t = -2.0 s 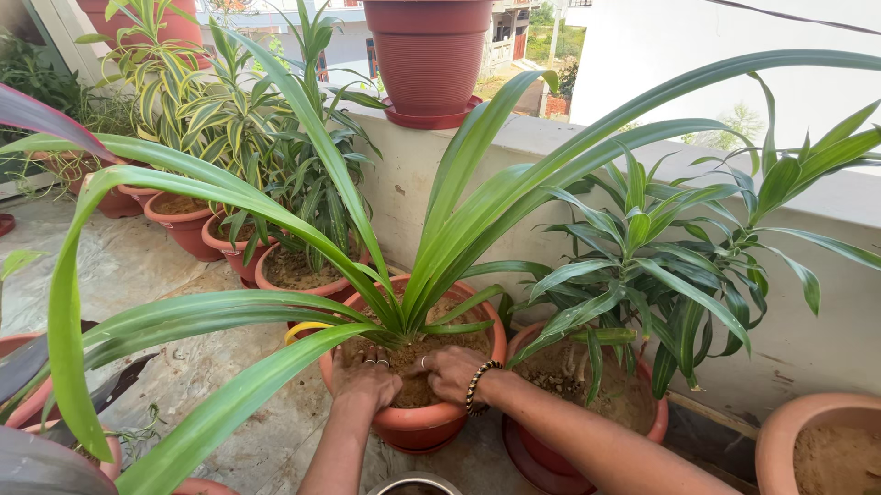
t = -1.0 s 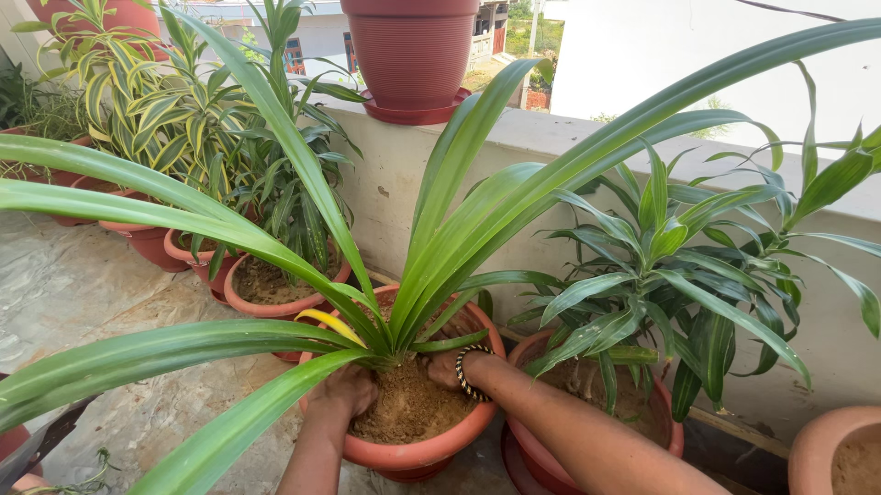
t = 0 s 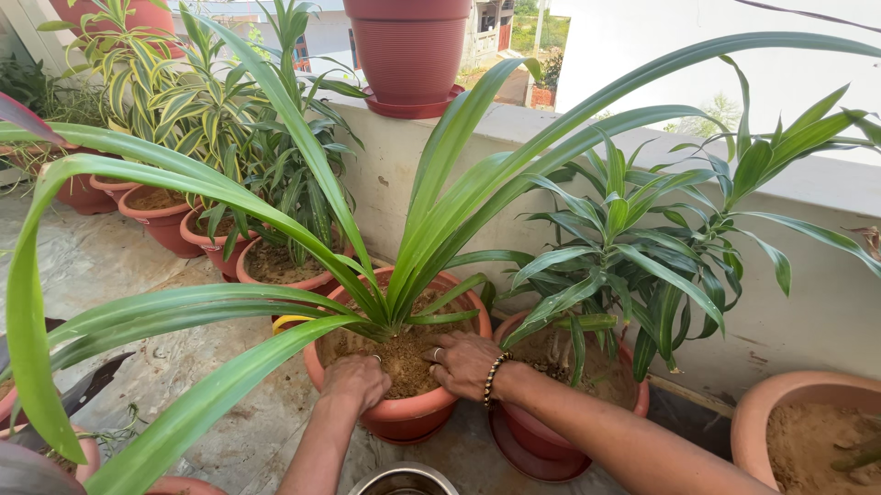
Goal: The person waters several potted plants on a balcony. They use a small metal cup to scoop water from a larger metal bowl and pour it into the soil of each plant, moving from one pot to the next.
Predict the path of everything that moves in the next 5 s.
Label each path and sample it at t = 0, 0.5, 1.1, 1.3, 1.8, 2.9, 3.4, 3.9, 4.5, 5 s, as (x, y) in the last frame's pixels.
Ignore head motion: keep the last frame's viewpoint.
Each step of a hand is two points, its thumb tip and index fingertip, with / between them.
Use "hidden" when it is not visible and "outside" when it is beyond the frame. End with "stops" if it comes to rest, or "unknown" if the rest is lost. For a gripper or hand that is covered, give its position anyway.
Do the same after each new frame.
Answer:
left hand: (383, 374)/(371, 381) (395, 374)/(382, 374) (386, 384)/(377, 384) (383, 384)/(378, 384) (384, 373)/(370, 335) (356, 374)/(367, 352) (376, 372)/(371, 375) (381, 375)/(370, 379) (385, 381)/(374, 378) (379, 384)/(372, 383)
right hand: (435, 370)/(428, 354) (438, 372)/(428, 373) (432, 374)/(449, 378) (442, 361)/(454, 361) (429, 359)/(426, 341) (443, 338)/(440, 334) (430, 358)/(432, 346) (427, 369)/(442, 352) (424, 378)/(445, 374) (416, 376)/(442, 380)

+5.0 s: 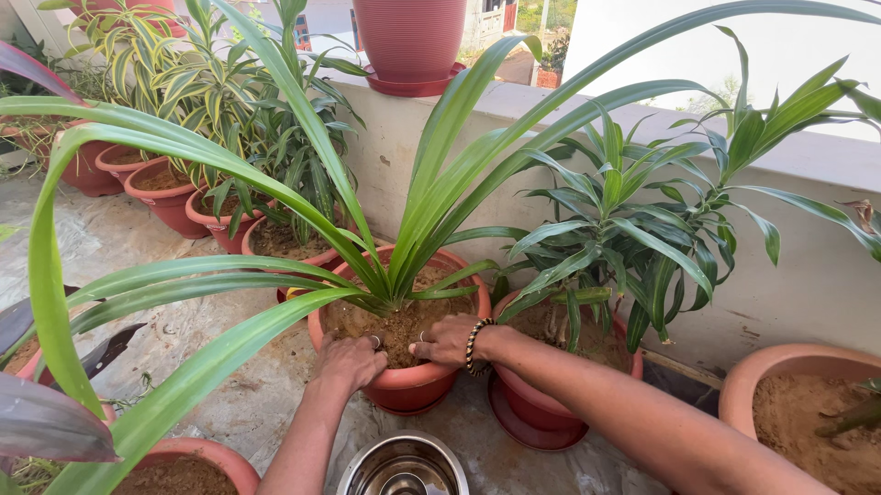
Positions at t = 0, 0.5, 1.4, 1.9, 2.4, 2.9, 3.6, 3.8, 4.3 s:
small steel cup: (402, 484) (402, 484) (402, 484) (402, 484) (402, 484) (402, 484) (405, 476) (390, 446) (399, 341)
left hand: (376, 356)/(370, 356) (368, 357)/(363, 361) (359, 348)/(351, 314) (367, 356)/(364, 347) (387, 362)/(390, 363) (388, 459)/(392, 439) outside/(367, 458) (395, 489)/(371, 426) (411, 348)/(392, 335)
right hand: (412, 348)/(437, 352) (421, 361)/(424, 358) (392, 357)/(375, 360) (425, 354)/(398, 369) (457, 343)/(437, 347) (432, 480)/(416, 457) (424, 486)/(419, 472) (414, 458)/(411, 440) (403, 382)/(410, 300)

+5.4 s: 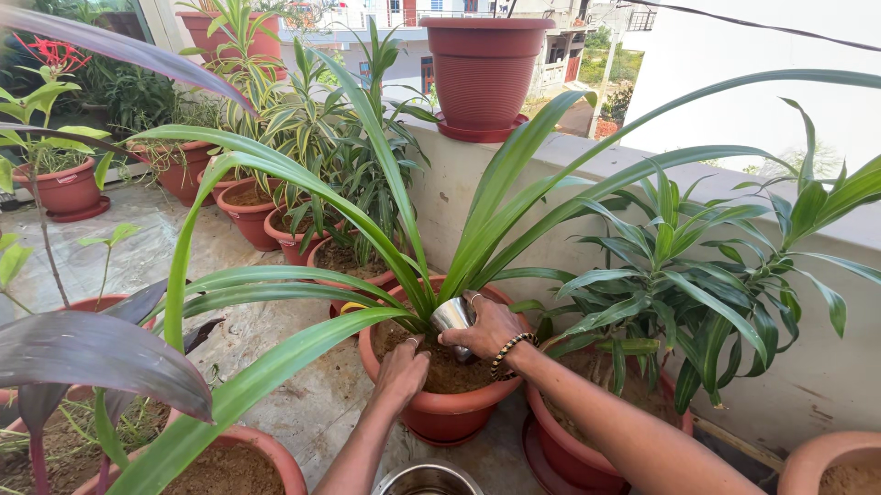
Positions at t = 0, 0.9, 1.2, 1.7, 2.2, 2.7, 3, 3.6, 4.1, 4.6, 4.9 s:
small steel cup: (454, 326) (441, 484) outside outside hidden hidden hidden hidden hidden hidden hidden
left hand: (424, 351)/(418, 334) (400, 455)/(413, 462) outside (416, 472)/(424, 460) (428, 367)/(426, 355) (430, 357)/(407, 333) (424, 362)/(418, 367) (423, 364)/(413, 377) (425, 358)/(421, 359) (411, 372)/(405, 365) (400, 367)/(396, 356)
right hand: (444, 341)/(469, 294) outside/(465, 478) outside outside (467, 377)/(469, 380) (484, 358)/(487, 350) (489, 358)/(468, 344) (478, 350)/(480, 343) (463, 365)/(454, 343) (461, 376)/(431, 370) (426, 385)/(414, 383)

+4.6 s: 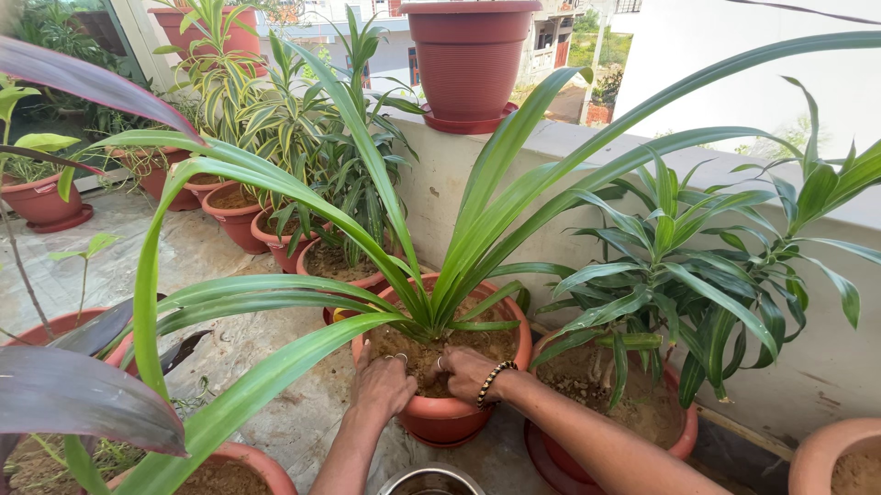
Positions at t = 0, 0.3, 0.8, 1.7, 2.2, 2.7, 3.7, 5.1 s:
left hand: (407, 378)/(400, 370) (395, 373)/(390, 361) (409, 375)/(396, 372) (407, 363)/(403, 331) (413, 366)/(408, 337) (414, 375)/(400, 374) (408, 380)/(408, 363) (471, 374)/(463, 361)
right hand: (458, 379)/(427, 374) (423, 391)/(410, 389) (484, 372)/(460, 369) (472, 352)/(473, 343) (468, 346)/(462, 329) (483, 362)/(486, 354) (466, 381)/(451, 384) (504, 405)/(502, 383)

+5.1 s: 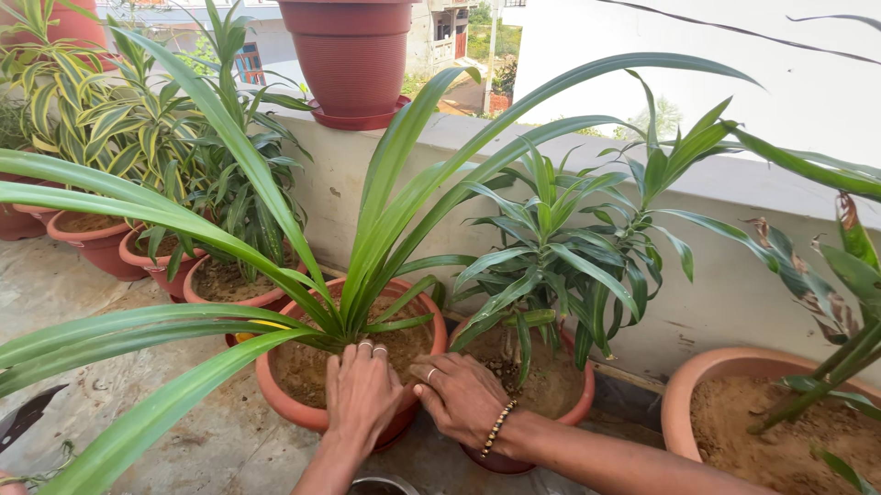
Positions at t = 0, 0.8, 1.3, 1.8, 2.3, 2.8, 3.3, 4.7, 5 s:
left hand: (389, 367)/(381, 355) (464, 427)/(471, 404) (472, 481)/(462, 464) (452, 465)/(448, 432) (459, 450)/(445, 425) (469, 453)/(462, 434) (467, 434)/(455, 410) (493, 443)/(512, 391) (474, 418)/(517, 369)
right hand: (421, 392)/(419, 371) (514, 449)/(507, 426) (523, 485)/(526, 471) (469, 447)/(462, 418) (488, 442)/(474, 418) (503, 426)/(489, 409) (473, 437)/(457, 418) (522, 486)/(535, 472) (535, 479)/(534, 465)

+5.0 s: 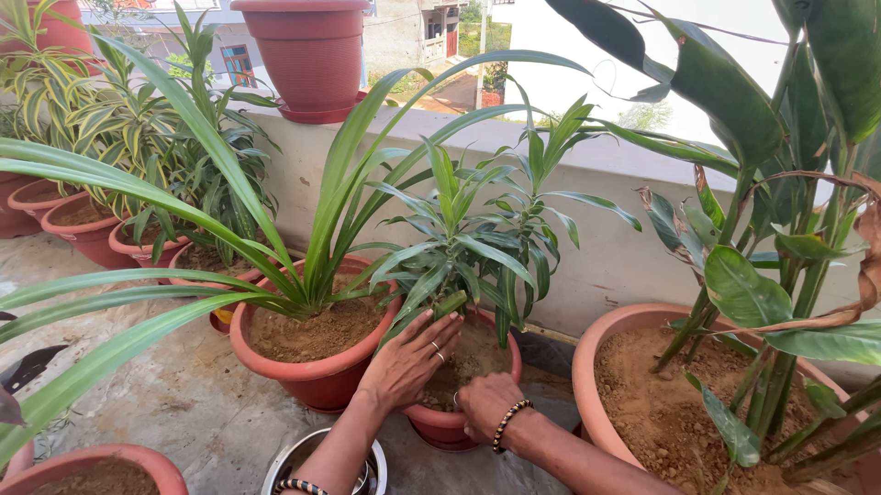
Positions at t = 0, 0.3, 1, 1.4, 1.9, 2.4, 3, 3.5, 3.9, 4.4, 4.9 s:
left hand: (422, 374)/(458, 331) (412, 378)/(445, 333) (403, 382)/(426, 335) (403, 381)/(424, 339) (390, 385)/(410, 347) (396, 392)/(409, 350) (395, 382)/(403, 338) (401, 390)/(398, 369) (404, 397)/(393, 399) (432, 396)/(419, 360) (429, 390)/(416, 357)
right hand: (475, 426)/(475, 415) (461, 417)/(460, 406) (455, 403)/(446, 397) (418, 402)/(417, 383) (431, 445)/(412, 413) (404, 406)/(400, 386) (451, 415)/(445, 408) (425, 410)/(412, 389) (461, 401)/(454, 395) (462, 388)/(472, 375) (456, 385)/(462, 367)

